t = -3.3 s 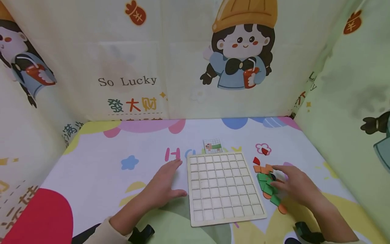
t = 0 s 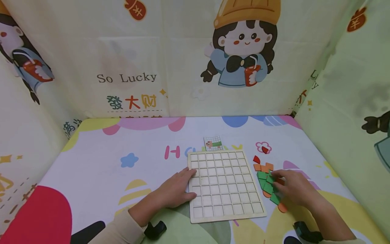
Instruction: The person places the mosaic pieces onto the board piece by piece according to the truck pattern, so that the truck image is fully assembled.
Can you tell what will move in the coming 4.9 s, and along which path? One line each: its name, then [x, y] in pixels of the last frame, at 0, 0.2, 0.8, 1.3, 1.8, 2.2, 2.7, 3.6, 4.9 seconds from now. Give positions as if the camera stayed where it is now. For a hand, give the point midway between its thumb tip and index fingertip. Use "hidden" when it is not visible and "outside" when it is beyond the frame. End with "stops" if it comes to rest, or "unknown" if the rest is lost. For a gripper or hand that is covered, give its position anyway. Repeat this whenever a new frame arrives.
green square mosaic tile: [271, 179] [269, 177] [263, 179] [254, 183] [253, 185] stops
right hand: [273, 183] [273, 182] [264, 183] [255, 186] [254, 188] [254, 189] [252, 190] [263, 181] [263, 180]

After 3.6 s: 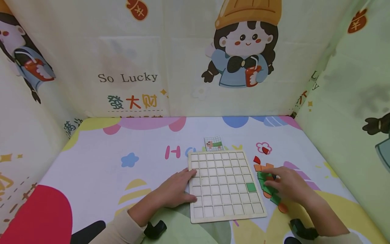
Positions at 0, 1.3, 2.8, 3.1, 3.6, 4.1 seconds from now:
green square mosaic tile: [262, 176] [261, 177] [262, 176] [261, 175] [253, 178] [246, 184]
right hand: [264, 181] [263, 180] [263, 179] [262, 177] [254, 181] [247, 187]

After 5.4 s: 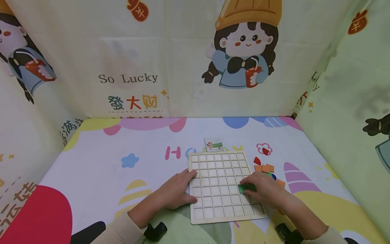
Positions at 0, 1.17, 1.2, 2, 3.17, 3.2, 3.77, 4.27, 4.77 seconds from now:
green square mosaic tile: [268, 190] [268, 190] [268, 190] [266, 186] [264, 184] stops
right hand: [243, 191] [265, 181] [265, 181] [268, 190] [265, 188] stops

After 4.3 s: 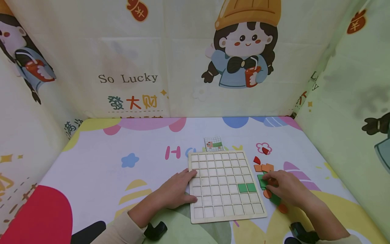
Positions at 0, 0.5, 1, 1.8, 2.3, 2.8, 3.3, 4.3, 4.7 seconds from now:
green square mosaic tile: [264, 183] [264, 182] [260, 181] [240, 182] [233, 184] [232, 187] stops
right hand: [265, 187] [265, 186] [260, 184] [241, 185] [235, 187] stops

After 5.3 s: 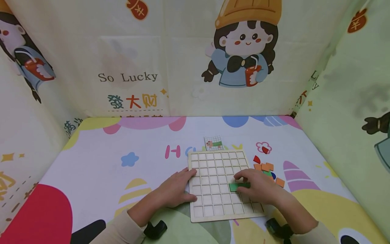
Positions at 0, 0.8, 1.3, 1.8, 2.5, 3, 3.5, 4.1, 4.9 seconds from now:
green square mosaic tile: hidden [261, 176] [261, 177] [258, 176] [258, 175] [258, 175] [258, 175] [257, 175] [244, 181]
right hand: [237, 187] [258, 179] [261, 182] [259, 179] [259, 177] [259, 178] [259, 179] [259, 180] [246, 184]

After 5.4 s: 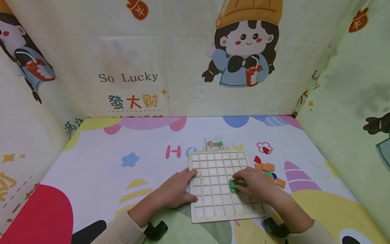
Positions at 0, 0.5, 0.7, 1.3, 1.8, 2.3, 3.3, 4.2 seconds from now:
green square mosaic tile: [233, 184] [226, 186] stops
right hand: [235, 186] [227, 189] [227, 189] [227, 191] [226, 191] [226, 191] [230, 185] [261, 185]

